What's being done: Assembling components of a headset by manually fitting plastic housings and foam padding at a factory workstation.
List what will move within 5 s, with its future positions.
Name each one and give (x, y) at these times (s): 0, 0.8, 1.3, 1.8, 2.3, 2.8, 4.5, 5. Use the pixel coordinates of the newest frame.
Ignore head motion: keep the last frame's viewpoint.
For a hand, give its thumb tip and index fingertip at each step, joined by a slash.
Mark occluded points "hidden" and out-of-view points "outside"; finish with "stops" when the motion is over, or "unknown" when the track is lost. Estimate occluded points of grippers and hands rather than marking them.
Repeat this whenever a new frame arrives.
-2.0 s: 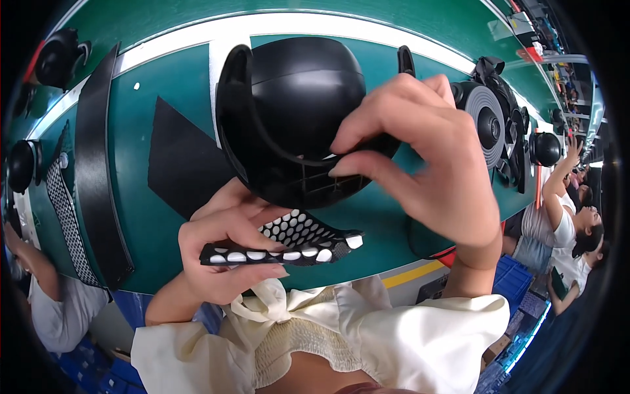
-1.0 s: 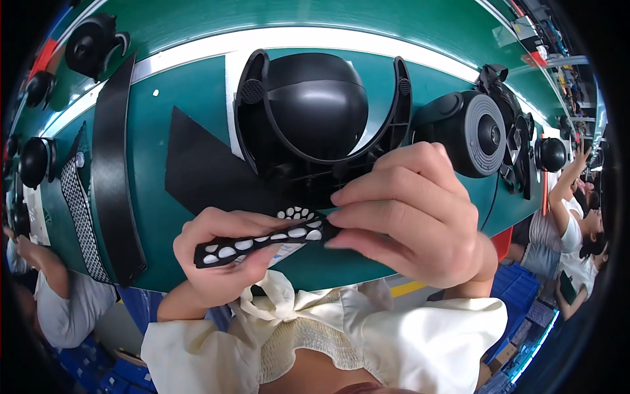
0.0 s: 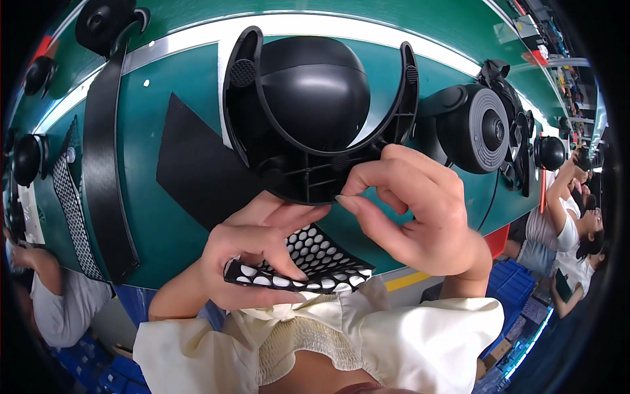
black round housing with crescent base: (315, 116) (313, 108) (304, 104) (305, 105) (304, 102) (304, 102) (312, 97) (314, 104)
black sheet of adhesive pads: (303, 264) (301, 252) (296, 245) (292, 241) (285, 238) (286, 253) (299, 239) (296, 241)
small round black pad: hidden (339, 151) (339, 151) (339, 151) (339, 151) (339, 151) (319, 146) (313, 160)
left hand: (303, 298)/(302, 278) (306, 282)/(303, 264) (291, 273)/(290, 257) (287, 267)/(282, 251) (308, 256)/(291, 209) (302, 264)/(290, 245) (276, 259)/(266, 238) (279, 258)/(273, 239)
right hand: (360, 198)/(359, 186) (364, 184)/(356, 158) (355, 176)/(332, 166) (350, 176)/(343, 182) (337, 255)/(341, 219) (344, 256)/(339, 239) (395, 159)/(399, 144) (370, 152)/(378, 126)

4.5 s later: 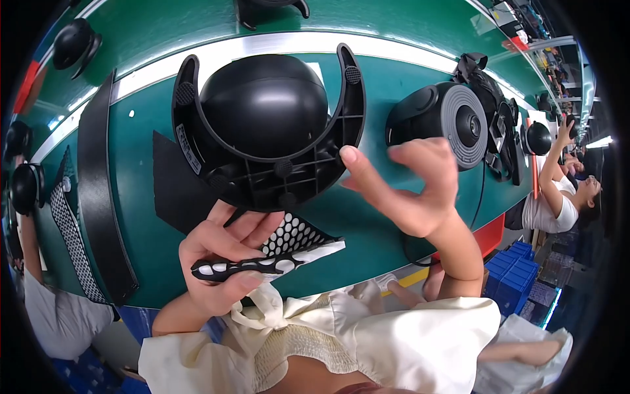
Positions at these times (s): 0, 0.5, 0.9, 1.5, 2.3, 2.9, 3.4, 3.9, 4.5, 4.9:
black round housing with crescent base: (266, 128) (266, 135) (260, 130) (242, 51) outside stops
black round housing with crescent base: (271, 8) (271, 8) (271, 8) (271, 8) (271, 8) (107, 9) (178, 65) (247, 131) (262, 122) (262, 122)
black sheet of adhesive pads: (276, 254) (275, 255) (266, 248) (237, 268) (216, 258) (196, 242) (213, 235) (227, 237) (212, 246) (210, 247)
small round black pad: (283, 168) (283, 180) (268, 175) hidden hidden hidden hidden hidden hidden hidden
left hand: (256, 273)/(246, 254) (261, 272)/(254, 255) (248, 270)/(239, 246) (259, 277)/(250, 268) (211, 246)/(205, 236) (187, 219)/(186, 216) (200, 225)/(193, 216) (202, 226)/(194, 219) (205, 242)/(189, 225) (211, 257)/(182, 223)
right hand: (366, 170)/(365, 156) (336, 167)/(343, 141) (371, 134)/(329, 126) (261, 63)/(257, 43) (245, 30)/(251, 24) outside outside/(226, 12) (271, 59)/(261, 78) (343, 96)/(364, 91) (242, 248)/(244, 224)

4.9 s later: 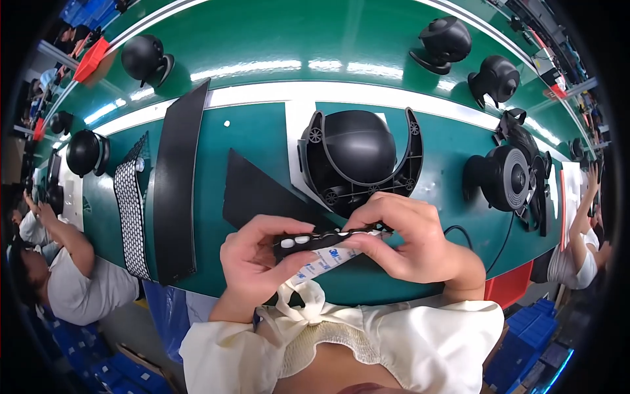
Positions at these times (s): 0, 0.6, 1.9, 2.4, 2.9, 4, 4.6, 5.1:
black round housing with crescent base: (358, 158) (358, 158) (358, 158) (344, 168) (339, 168) (338, 162) (336, 160) (333, 157)
black sheet of adhesive pads: (320, 244) (299, 251) (304, 235) (328, 237) (326, 235) (322, 238) stops
small round black pad: hidden hidden hidden (321, 86) (294, 95) (392, 116) (393, 123) (397, 122)
left hand: (314, 254)/(298, 222) (308, 251)/(295, 236) (302, 236)/(291, 226) (334, 240)/(323, 230) (328, 237)/(320, 226) (308, 237)/(303, 228) (305, 239)/(299, 228) (304, 235)/(298, 225)
right hand: (348, 247)/(356, 229) (340, 247)/(334, 230) (344, 247)/(345, 238) (326, 134)/(327, 81) (322, 131)/(303, 98) (402, 121)/(399, 119) (401, 123)/(400, 123) (396, 141)/(393, 124)

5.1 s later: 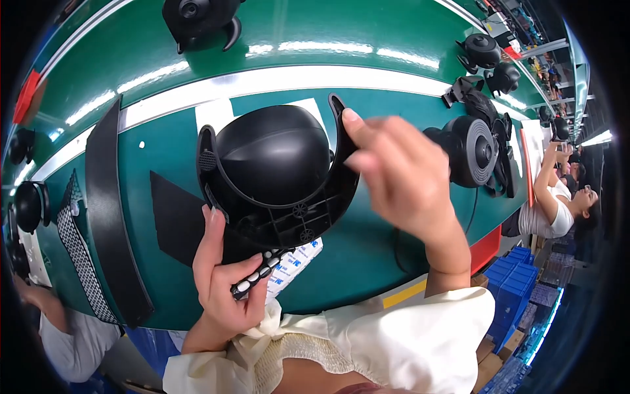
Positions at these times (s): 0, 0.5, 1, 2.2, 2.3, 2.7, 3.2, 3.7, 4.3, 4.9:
black round housing with crescent base: (276, 172) (284, 169) (305, 154) stops
black sheet of adhesive pads: (276, 266) (283, 270) (277, 281) (270, 288) (268, 289) (270, 290) (274, 310) (273, 309) (278, 306) (261, 295)
small round black pad: hidden hidden hidden (300, 274) (297, 279) (292, 262) (280, 327) (268, 330) (343, 256) (279, 251)
left hand: (259, 269)/(250, 260) (267, 268)/(257, 262) (283, 280)/(263, 255) (276, 280)/(261, 276) (276, 282)/(260, 277) (278, 289)/(264, 278) (270, 273)/(282, 280) (265, 260)/(285, 269) (267, 280)/(286, 278) (262, 284)/(267, 272)
right hand: (356, 146)/(350, 122) (358, 118)/(349, 121) (322, 275)/(315, 245) (293, 286)/(311, 278) (292, 288)/(307, 270) (301, 298)/(302, 258) (325, 317)/(283, 317) (301, 307)/(287, 326) (316, 289)/(326, 250) (291, 294)/(283, 261)

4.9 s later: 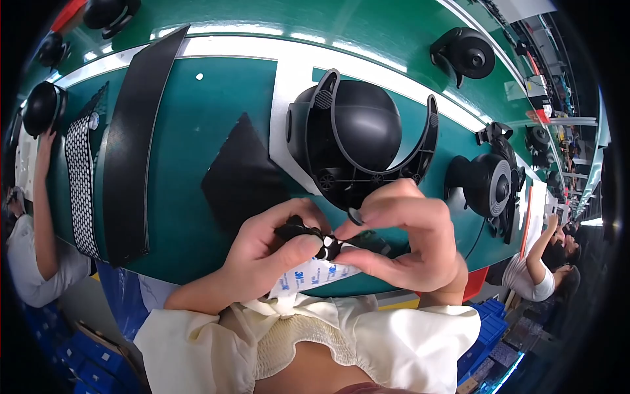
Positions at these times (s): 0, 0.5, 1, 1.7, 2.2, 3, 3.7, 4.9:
black round housing with crescent base: (359, 140) (359, 140) (359, 140) (359, 140) (344, 138) (335, 136) (329, 134) (322, 123)
black sheet of adhesive pads: (315, 256) (314, 250) (308, 257) (308, 256) (317, 249) (307, 239) (302, 224) (298, 219)
small round black pad: (354, 216) (370, 261) (367, 241) (356, 181) (346, 136) (365, 167) hidden hidden
left hand: (317, 246)/(320, 236) (316, 259)/(321, 233) (313, 259)/(317, 241) (320, 253)/(321, 243) (318, 272)/(317, 253) (302, 264)/(304, 243) (292, 244)/(289, 225) (285, 236)/(289, 212)
right hand: (342, 262)/(371, 222) (344, 259)/(378, 253) (338, 256)/(351, 243) (357, 248)/(382, 219) (336, 178)/(357, 126) (331, 207)/(330, 189) (368, 181)/(373, 174) (360, 153)/(375, 123)

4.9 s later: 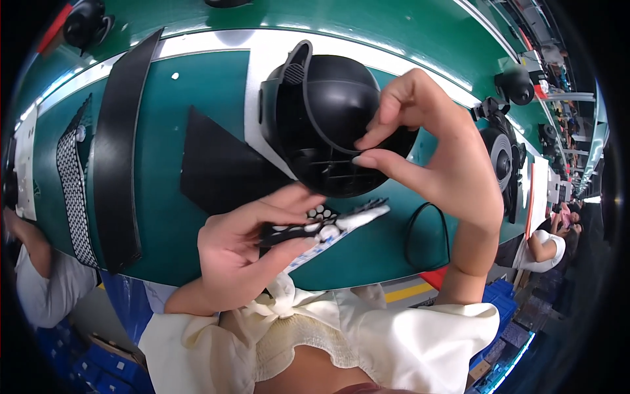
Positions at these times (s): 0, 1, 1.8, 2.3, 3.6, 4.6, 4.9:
black round housing with crescent base: (333, 120) (335, 124) (343, 128) (358, 135) (374, 139) (387, 146) (384, 146)
black sheet of adhesive pads: (315, 229) (304, 252) (343, 248) (356, 252) (367, 255) (375, 257) (373, 257)
small round black pad: hidden (328, 249) (388, 167) (390, 172) (410, 180) stops
left hand: (303, 247)/(305, 223) (324, 280)/(296, 257) (329, 255)/(322, 250) (337, 270)/(329, 259) (332, 260)/(348, 257) (340, 276)/(346, 257) (338, 277)/(343, 256)
right hand: (378, 153)/(396, 123) (332, 263)/(344, 253) (373, 195)/(403, 161) (378, 200)/(406, 168) (422, 182)/(424, 174) (426, 185)/(431, 176) (417, 190)/(424, 187)

